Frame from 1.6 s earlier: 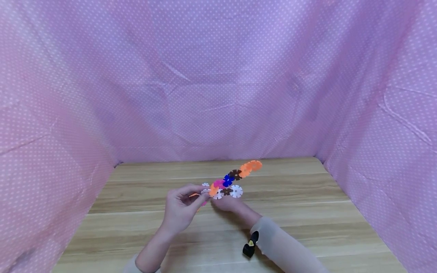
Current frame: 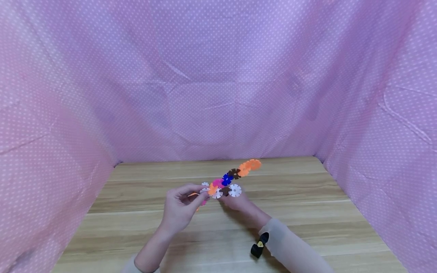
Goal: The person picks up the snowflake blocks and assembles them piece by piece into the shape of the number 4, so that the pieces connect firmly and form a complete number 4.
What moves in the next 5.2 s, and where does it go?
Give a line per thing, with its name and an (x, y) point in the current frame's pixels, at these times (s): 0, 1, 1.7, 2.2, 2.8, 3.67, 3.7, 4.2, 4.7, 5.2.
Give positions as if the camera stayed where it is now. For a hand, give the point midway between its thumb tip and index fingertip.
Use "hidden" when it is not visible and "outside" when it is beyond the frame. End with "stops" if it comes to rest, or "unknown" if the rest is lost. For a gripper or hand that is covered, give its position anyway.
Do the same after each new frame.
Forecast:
green snowflake block: hidden (235, 182) (245, 183) (253, 189) (256, 190) (251, 189) stops
right hand: (214, 194) (234, 189) (243, 185) (251, 191) stops

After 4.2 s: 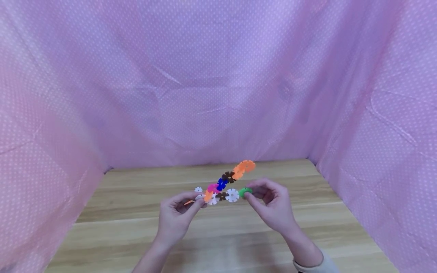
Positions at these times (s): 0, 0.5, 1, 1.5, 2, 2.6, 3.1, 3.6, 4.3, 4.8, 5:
multicolored snowflake block assembly: (219, 188) (218, 188) (218, 187) (219, 187) (220, 186) (218, 186) (212, 182) stops
green snowflake block: (245, 193) (244, 193) (243, 193) (242, 193) (241, 192) (240, 191) (235, 189) stops
left hand: (201, 202) (201, 201) (202, 201) (202, 201) (203, 199) (201, 199) (195, 196) stops
right hand: (244, 195) (244, 195) (242, 195) (242, 196) (242, 196) (240, 195) (241, 188) (223, 191) (195, 208) (193, 215) (195, 216)

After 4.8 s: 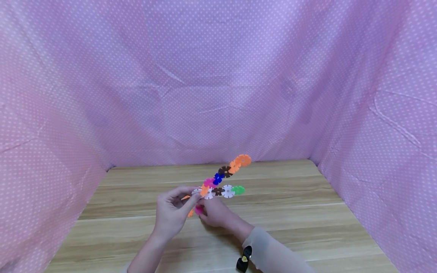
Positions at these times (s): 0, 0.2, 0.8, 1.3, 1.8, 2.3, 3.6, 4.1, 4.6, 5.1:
pink snowflake block: (199, 210) (201, 211) (213, 201) (235, 180) (247, 182) (244, 185) stops
right hand: (195, 214) (196, 215) (209, 207) (235, 184) (245, 180) (243, 184) stops

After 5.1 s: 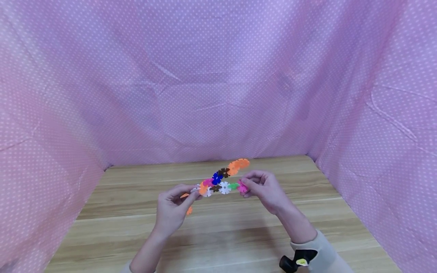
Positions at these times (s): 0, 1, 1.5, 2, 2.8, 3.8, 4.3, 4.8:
orange snowflake block: (189, 211) (189, 211) (189, 211) (188, 213) (195, 217) (220, 200) (246, 183) (249, 181)
right hand: (240, 184) (216, 197) (197, 207) (186, 217) (192, 221) (216, 203) (241, 186) (249, 182)

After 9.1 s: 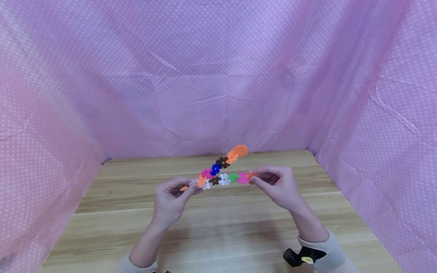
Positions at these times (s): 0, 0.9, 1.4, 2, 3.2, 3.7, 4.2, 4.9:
multicolored snowflake block assembly: (213, 173) (212, 173) (212, 175) (212, 186) (198, 198) (188, 198) (179, 197) (179, 198)
green snowflake block: (234, 177) (234, 177) (235, 176) (233, 178) (212, 186) (203, 184) (193, 183) (193, 183)
pink snowflake block: (244, 178) (244, 177) (245, 175) (240, 172) (214, 179) (204, 177) (193, 176) (193, 176)
orange snowflake block: (252, 175) (252, 174) (253, 169) (245, 164) (215, 170) (205, 169) (193, 168) (193, 168)
left hand: (195, 186) (196, 187) (198, 190) (210, 194) (212, 196) (204, 193) (196, 191) (195, 191)
right hand: (249, 179) (249, 176) (251, 171) (243, 165) (212, 173) (213, 171) (207, 176) (194, 184)

